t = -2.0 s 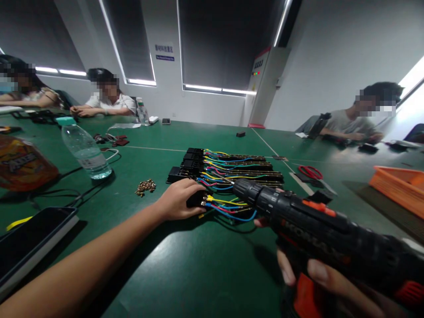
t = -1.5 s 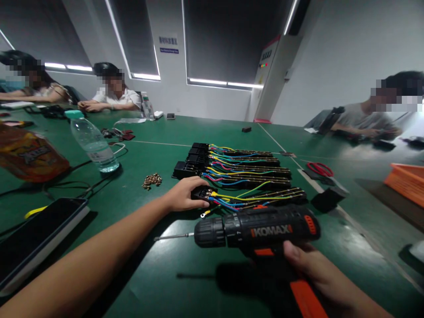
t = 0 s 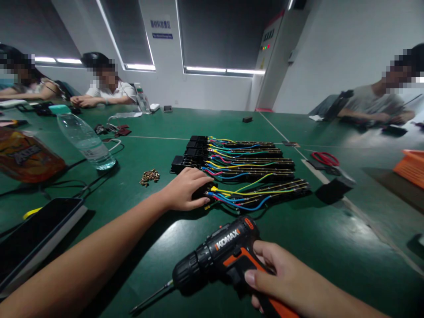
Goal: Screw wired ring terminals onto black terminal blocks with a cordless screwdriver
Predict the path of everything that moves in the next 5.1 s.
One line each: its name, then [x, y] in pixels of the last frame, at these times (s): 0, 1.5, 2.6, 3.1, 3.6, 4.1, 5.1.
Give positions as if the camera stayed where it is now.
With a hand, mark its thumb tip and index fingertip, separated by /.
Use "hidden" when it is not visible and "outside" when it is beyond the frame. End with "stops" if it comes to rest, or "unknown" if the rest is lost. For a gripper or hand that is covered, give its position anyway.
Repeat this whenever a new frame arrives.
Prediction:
black and orange cordless screwdriver: [229, 248] [237, 244] stops
black terminal block with wired strip attached: [232, 193] [231, 193] [235, 196] [234, 194] [230, 185] [209, 172] [157, 159]
green-yellow wire with ring terminal: [240, 189] [240, 189] [240, 189] [240, 189] [220, 197] [223, 193] [223, 193]
left hand: [210, 201]/[216, 182] [215, 201]/[223, 183] [211, 203]/[217, 183] [213, 203]/[214, 185] [202, 194]/[207, 174] [175, 186]/[179, 168] [116, 183]/[128, 169]
right hand: [242, 276]/[243, 269] [253, 277]/[258, 289] [273, 197]/[266, 187] [276, 194]/[268, 188] [270, 179]/[263, 175] [251, 161]/[242, 156] [187, 135]/[182, 137]

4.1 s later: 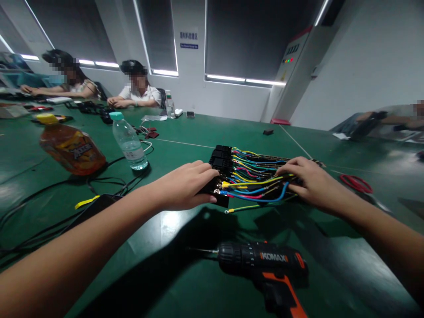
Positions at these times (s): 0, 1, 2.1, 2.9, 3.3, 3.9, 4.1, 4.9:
black terminal block with wired strip attached: [246, 188] [197, 169] [178, 155] [171, 162] [169, 160] [168, 156] [166, 155] [164, 161]
left hand: [216, 199]/[218, 181] [158, 187]/[168, 174] [159, 172]/[156, 167] [157, 174]/[150, 172] [160, 172]/[152, 169] [166, 171]/[156, 168] [165, 171]/[155, 166] [158, 134]/[157, 137]
right hand: [286, 181]/[276, 175] [222, 147]/[215, 148] [187, 138]/[181, 139] [173, 153]/[173, 148] [171, 153]/[172, 149] [169, 155]/[170, 151] [170, 153]/[171, 149] [169, 204]/[158, 199]

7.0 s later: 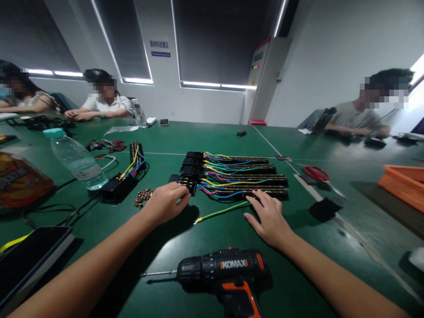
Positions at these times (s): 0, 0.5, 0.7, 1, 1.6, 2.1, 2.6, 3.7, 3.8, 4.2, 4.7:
left hand: [188, 195]/[187, 198] [195, 169]/[188, 161] [192, 167]/[185, 161] unknown
right hand: [248, 213]/[247, 199] [243, 183]/[244, 170] [243, 170]/[245, 162] [239, 167]/[242, 158] [229, 160]/[235, 153] [228, 162]/[235, 157] [226, 164]/[234, 159] [227, 166]/[234, 161] [227, 166]/[234, 161] [227, 167]/[235, 162] [235, 164]/[238, 161]

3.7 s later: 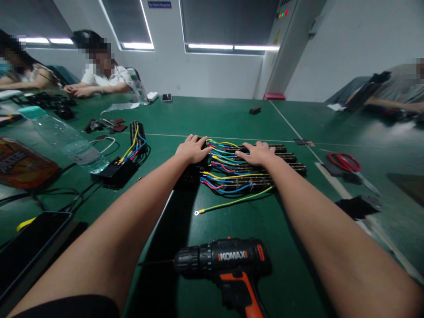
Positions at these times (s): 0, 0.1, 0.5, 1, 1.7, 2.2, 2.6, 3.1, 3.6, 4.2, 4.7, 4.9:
black and orange cordless screwdriver: [232, 264] [232, 264] [232, 264] [232, 264] [232, 264] [231, 256] [235, 247] [242, 230] stops
green-yellow wire with ring terminal: [237, 201] [237, 201] [237, 201] [237, 201] [237, 201] [237, 201] [237, 201] [237, 201] [237, 201] [237, 201] [233, 208] [234, 209]
black terminal block: [189, 177] [189, 177] [189, 177] [189, 177] [189, 177] [181, 183] [181, 182] [182, 182] [182, 182] [183, 183] [184, 187] [184, 189]
black strip with colored wires: [248, 182] [248, 182] [248, 182] [248, 182] [248, 182] [248, 182] [248, 182] [248, 182] [250, 184] [250, 185] [252, 188] [253, 190]
left hand: [212, 147]/[207, 137] [212, 148]/[207, 137] [212, 149]/[206, 137] [205, 143]/[203, 135] [171, 179]/[169, 161] [178, 198]/[177, 179] [176, 196]/[177, 179] [172, 190]/[177, 180] [176, 192]/[180, 177] [176, 194]/[182, 179] [175, 196]/[184, 183] [175, 198]/[184, 184]
right hand: [235, 151]/[244, 145] [235, 152]/[244, 145] [235, 153]/[244, 146] [244, 149]/[248, 145] [245, 253]/[245, 228] outside/[227, 272] [247, 291]/[233, 246] [244, 255]/[242, 228] [248, 198]/[246, 183] [246, 196]/[243, 180] [247, 198]/[244, 183] [249, 199]/[245, 185]

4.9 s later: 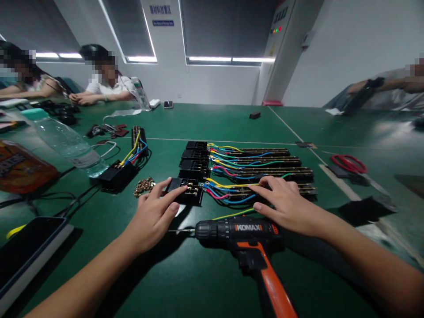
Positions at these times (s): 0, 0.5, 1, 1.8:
green-yellow wire with ring terminal: [238, 214] [247, 214] [252, 214] [242, 213]
right hand: [254, 202]/[248, 187] [254, 208]/[249, 192] [270, 198]/[267, 189] [277, 210]/[266, 199]

